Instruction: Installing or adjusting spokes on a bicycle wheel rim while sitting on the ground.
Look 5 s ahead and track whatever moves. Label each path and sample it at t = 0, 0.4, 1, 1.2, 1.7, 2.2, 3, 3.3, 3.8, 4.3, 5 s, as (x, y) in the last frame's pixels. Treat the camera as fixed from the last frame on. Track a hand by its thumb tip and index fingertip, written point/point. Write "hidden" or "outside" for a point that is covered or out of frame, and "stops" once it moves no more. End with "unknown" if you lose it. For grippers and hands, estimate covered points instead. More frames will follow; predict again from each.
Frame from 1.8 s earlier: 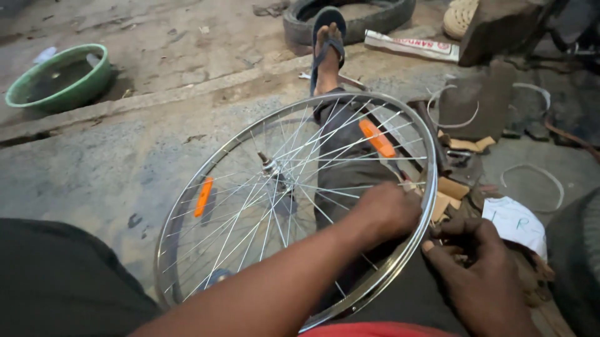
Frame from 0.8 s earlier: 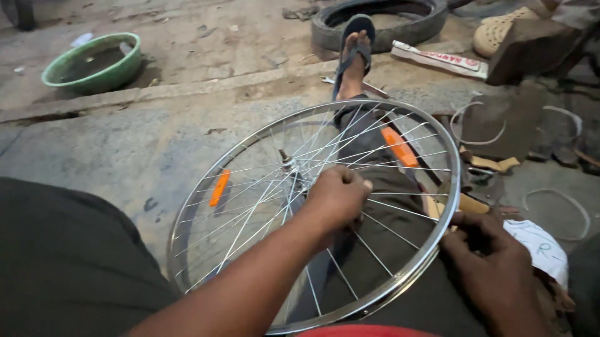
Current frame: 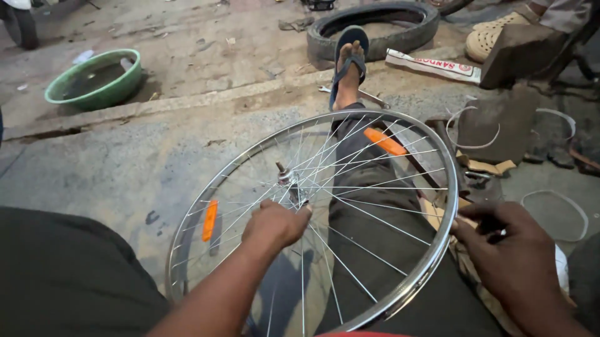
chrome spoked bicycle wheel with orange reflectors: (309, 221) (301, 225) (297, 226) (296, 224) (300, 224) (309, 220) (314, 214) (311, 216) (313, 216) (311, 217) (306, 226)
left hand: (310, 208)/(267, 198) (434, 225)/(433, 202) (436, 222)/(428, 202) (433, 211)/(421, 195) (432, 214)/(419, 193) (441, 214)/(427, 190) (442, 209)/(432, 192) (438, 209)/(432, 192) (443, 212)/(433, 195) (441, 207)/(431, 196) (411, 249)/(421, 230)
right hand: (456, 226)/(469, 213) (444, 229)/(469, 213) (440, 246)/(468, 225) (437, 263)/(460, 241) (441, 262)/(458, 242) (451, 258)/(468, 239) (455, 259)/(472, 238) (454, 259)/(470, 238) (451, 257)/(466, 239) (448, 254)/(462, 238) (428, 266)/(464, 244)

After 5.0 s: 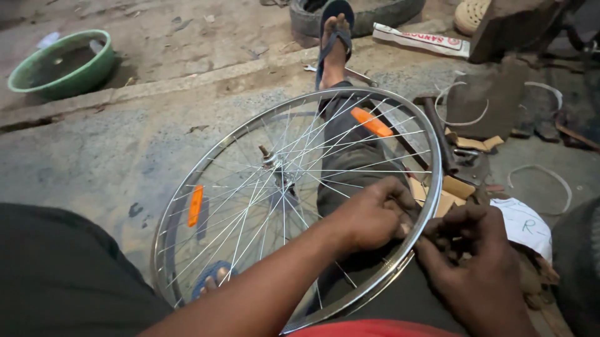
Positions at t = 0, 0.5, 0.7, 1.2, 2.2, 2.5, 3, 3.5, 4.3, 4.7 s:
chrome spoked bicycle wheel with orange reflectors: (294, 206) (290, 206) (293, 207) (289, 206) (291, 204) (291, 206) (293, 207) (300, 201) (305, 195) (306, 193)
left hand: (400, 225)/(410, 207) (411, 217)/(409, 197) (410, 219)/(406, 197) (410, 218)/(401, 199) (410, 217)/(397, 202) (412, 215)/(403, 203) (367, 206)/(359, 196) (396, 238)/(393, 244) (431, 211)/(433, 221) (429, 214)/(433, 221)
right hand: (417, 241)/(452, 218) (416, 242)/(450, 217) (417, 242)/(450, 217) (416, 241)/(446, 216) (418, 235)/(438, 223) (419, 237)/(436, 223) (418, 239)/(439, 223) (409, 248)/(433, 223) (431, 218)/(464, 211) (445, 211)/(447, 200)

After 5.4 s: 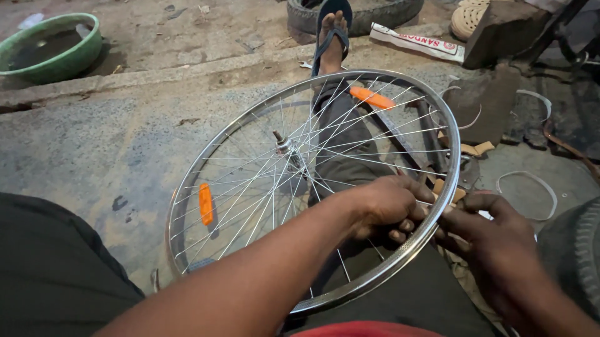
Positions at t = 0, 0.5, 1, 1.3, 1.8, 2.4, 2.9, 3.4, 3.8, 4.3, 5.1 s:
left hand: (431, 217)/(440, 209) (435, 209)/(431, 220) (427, 217)/(422, 231) (427, 221)/(421, 240) (425, 215)/(418, 234) (425, 214)/(423, 242) (420, 219)/(423, 240) (412, 224)/(406, 241) (424, 229)/(424, 239) (422, 218)/(421, 237) (421, 214)/(412, 238)
right hand: (449, 210)/(462, 203) (441, 216)/(471, 201) (433, 226)/(462, 215) (428, 226)/(457, 218) (428, 227)/(459, 215) (425, 233)/(452, 215) (425, 234)/(451, 217) (426, 229)/(452, 219) (426, 230)/(451, 222) (426, 230)/(452, 220) (425, 230)/(447, 218)

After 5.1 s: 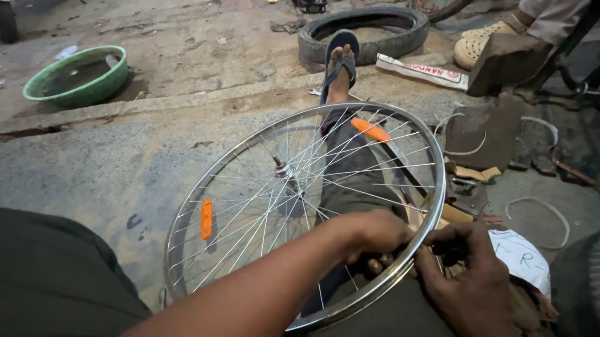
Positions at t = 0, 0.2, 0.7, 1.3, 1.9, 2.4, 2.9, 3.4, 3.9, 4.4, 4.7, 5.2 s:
chrome spoked bicycle wheel with orange reflectors: (303, 213) (303, 210) (305, 216) (305, 212) (315, 203) (302, 210) (300, 213) stops
left hand: (417, 232)/(410, 256) (419, 227)/(416, 253) (419, 250)/(411, 261) (315, 223)/(277, 202) (322, 271)/(292, 235) (414, 229)/(418, 208) (409, 242)/(408, 226) (408, 248)/(408, 223) (409, 241)/(411, 224) (409, 238)/(405, 221) (403, 242)/(403, 219) (406, 235)/(405, 223)
right hand: (420, 247)/(441, 236) (420, 246)/(441, 236) (419, 245)/(442, 240) (390, 271)/(412, 251) (430, 221)/(455, 214) (423, 237)/(447, 223) (415, 253)/(441, 238) (413, 253)/(438, 242) (415, 258)/(436, 244) (413, 258)/(431, 242) stops

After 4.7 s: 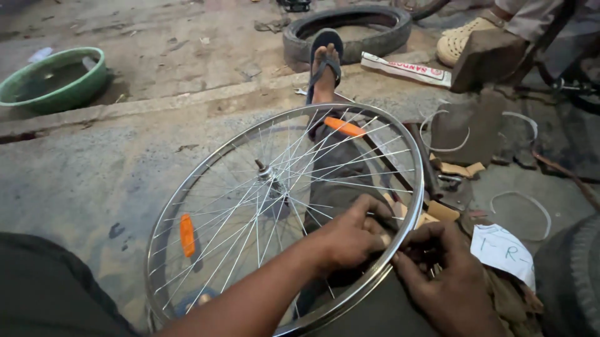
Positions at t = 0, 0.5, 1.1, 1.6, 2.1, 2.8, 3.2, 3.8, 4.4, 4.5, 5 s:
chrome spoked bicycle wheel with orange reflectors: (283, 215) (284, 216) (286, 217) (281, 215) (283, 213) (292, 206) (297, 208) (278, 214) (279, 211) (276, 217) (271, 219)
left hand: (388, 240)/(388, 218) (391, 234)/(390, 222) (394, 233)/(387, 223) (391, 233)/(385, 218) (392, 232)/(385, 222) (396, 222)/(391, 212) (401, 225)/(392, 213) (242, 214)/(217, 214) (343, 192)/(343, 179) (379, 202)/(380, 186) (407, 207)/(400, 191)
right hand: (398, 255)/(417, 239) (393, 255)/(416, 242) (398, 256)/(416, 241) (397, 254)/(414, 242) (396, 251)/(414, 243) (403, 240)/(421, 229) (403, 238)/(420, 227) (390, 237)/(404, 228) (406, 207)/(425, 195) (406, 209)/(426, 198) (404, 215)/(425, 201)

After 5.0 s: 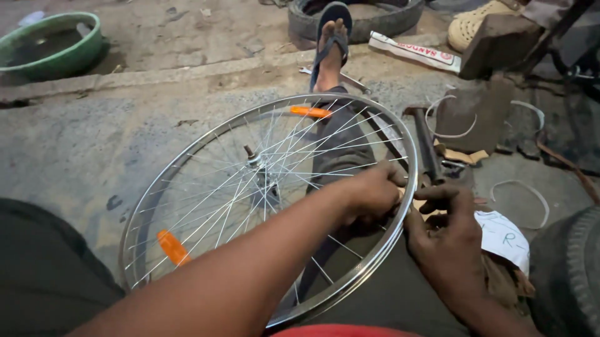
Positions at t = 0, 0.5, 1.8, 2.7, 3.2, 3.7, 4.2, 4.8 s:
left hand: (410, 198)/(404, 182) (410, 195)/(409, 189) (396, 201)/(397, 177) (404, 197)/(395, 180) (398, 198)/(395, 180) (400, 196)/(395, 184) (403, 203)/(403, 186) (397, 204)/(398, 207)
right hand: (407, 207)/(430, 194) (406, 205)/(429, 194) (409, 206)/(430, 195) (409, 206)/(435, 189) (410, 210)/(432, 194) (407, 211)/(428, 195) (420, 205)/(436, 195) (474, 36)/(474, 42)

